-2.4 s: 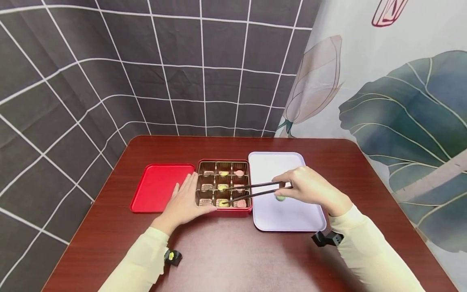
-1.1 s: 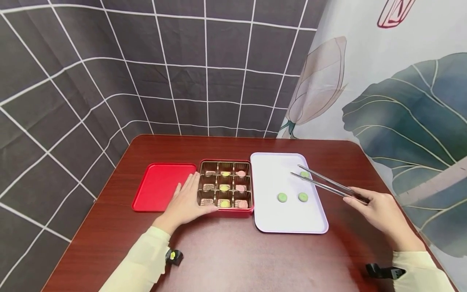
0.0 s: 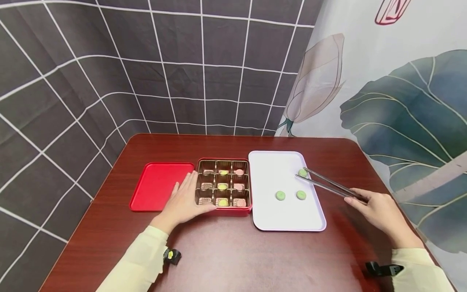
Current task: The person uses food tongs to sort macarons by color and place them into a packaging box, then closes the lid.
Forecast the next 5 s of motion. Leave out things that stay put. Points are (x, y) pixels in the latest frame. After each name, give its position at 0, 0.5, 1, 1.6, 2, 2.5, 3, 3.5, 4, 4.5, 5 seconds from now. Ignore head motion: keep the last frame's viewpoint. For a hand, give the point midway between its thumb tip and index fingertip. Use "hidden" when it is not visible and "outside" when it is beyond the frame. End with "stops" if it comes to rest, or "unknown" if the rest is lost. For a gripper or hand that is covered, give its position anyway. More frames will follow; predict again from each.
metal food tongs: (333, 187) (332, 187) (320, 188) (309, 187) (308, 185) (311, 185) (312, 186) (314, 187) (315, 187) (312, 182) (296, 174)
green macaron: (303, 173) (302, 174) (290, 176) (284, 179) (283, 178) (283, 178) (283, 178) (283, 178) (284, 178) (280, 172) (263, 166)
right hand: (353, 197) (352, 198) (339, 198) (331, 198) (326, 193) (327, 194) (329, 195) (331, 195) (332, 196) (330, 191) (314, 183)

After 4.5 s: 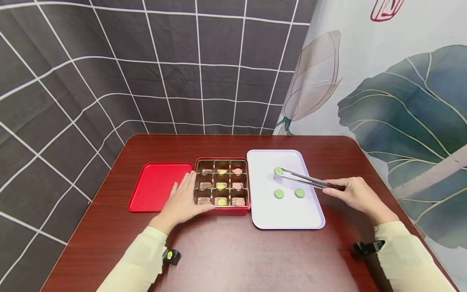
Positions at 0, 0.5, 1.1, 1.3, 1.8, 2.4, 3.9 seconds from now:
metal food tongs: (311, 180) (294, 173) (266, 167) (257, 167) (242, 167) (233, 166) (230, 165)
green macaron: (278, 171) (261, 165) (234, 162) (226, 163) (212, 165) (205, 166) (207, 171)
right hand: (328, 189) (312, 181) (284, 173) (275, 172) (258, 170) (248, 168) (246, 166)

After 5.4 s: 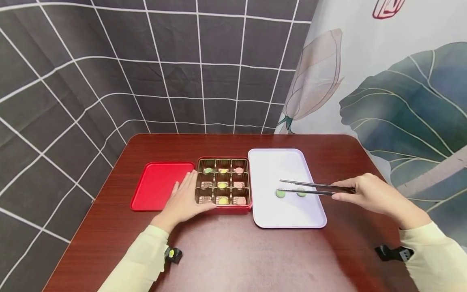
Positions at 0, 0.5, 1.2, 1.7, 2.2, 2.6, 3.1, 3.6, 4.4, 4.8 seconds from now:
metal food tongs: (317, 188) (318, 191) (315, 190) (313, 190) (312, 191) (312, 192) (301, 183) (273, 175) (235, 171) (231, 171)
green macaron: (280, 193) (280, 193) (280, 193) (280, 193) (281, 192) (279, 193) (264, 185) (238, 179) (207, 179) (205, 180)
right hand: (336, 195) (337, 196) (334, 194) (332, 195) (331, 197) (331, 196) (318, 188) (292, 177) (253, 171) (247, 170)

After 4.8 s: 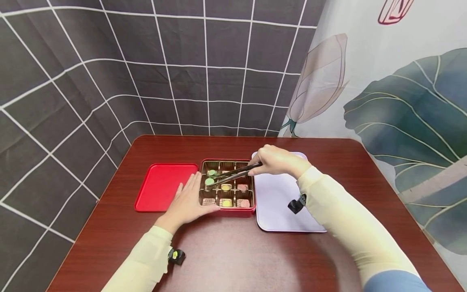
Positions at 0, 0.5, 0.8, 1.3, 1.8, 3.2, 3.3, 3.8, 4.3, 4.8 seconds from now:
metal food tongs: (236, 174) (230, 174) (229, 174) (228, 175) (228, 175) (267, 176) (275, 179) (317, 191) (343, 203) (343, 207)
right hand: (252, 172) (246, 174) (246, 174) (245, 174) (245, 173) (286, 180) (295, 184) (336, 200) (365, 214) (364, 217)

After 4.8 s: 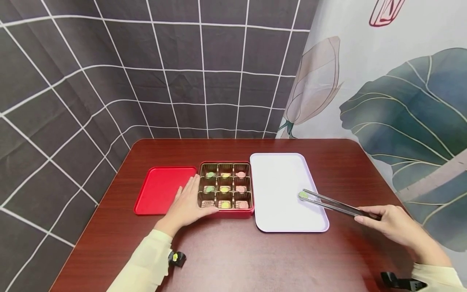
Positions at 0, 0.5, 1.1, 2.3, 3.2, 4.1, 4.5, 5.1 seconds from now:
metal food tongs: (341, 206) (342, 208) (340, 208) (321, 201) (300, 184) (264, 185) (248, 190) (237, 191)
green macaron: (304, 195) (303, 195) (303, 196) (287, 193) (264, 177) (229, 185) (215, 193) (207, 197)
right hand: (362, 216) (361, 217) (359, 217) (340, 211) (319, 192) (282, 189) (267, 192) (255, 194)

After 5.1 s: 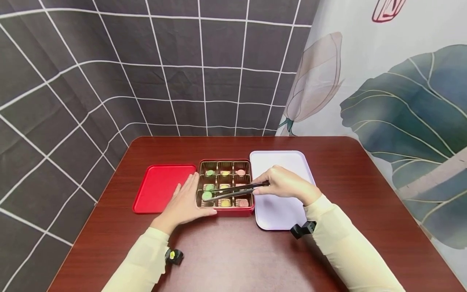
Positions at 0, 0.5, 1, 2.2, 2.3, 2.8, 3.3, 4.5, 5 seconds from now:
metal food tongs: (237, 190) (233, 190) (231, 190) (228, 190) (228, 190) (236, 183) (271, 171) (334, 168) (345, 175)
right hand: (255, 192) (251, 190) (248, 191) (247, 193) (247, 193) (258, 186) (290, 176) (352, 180) (361, 186)

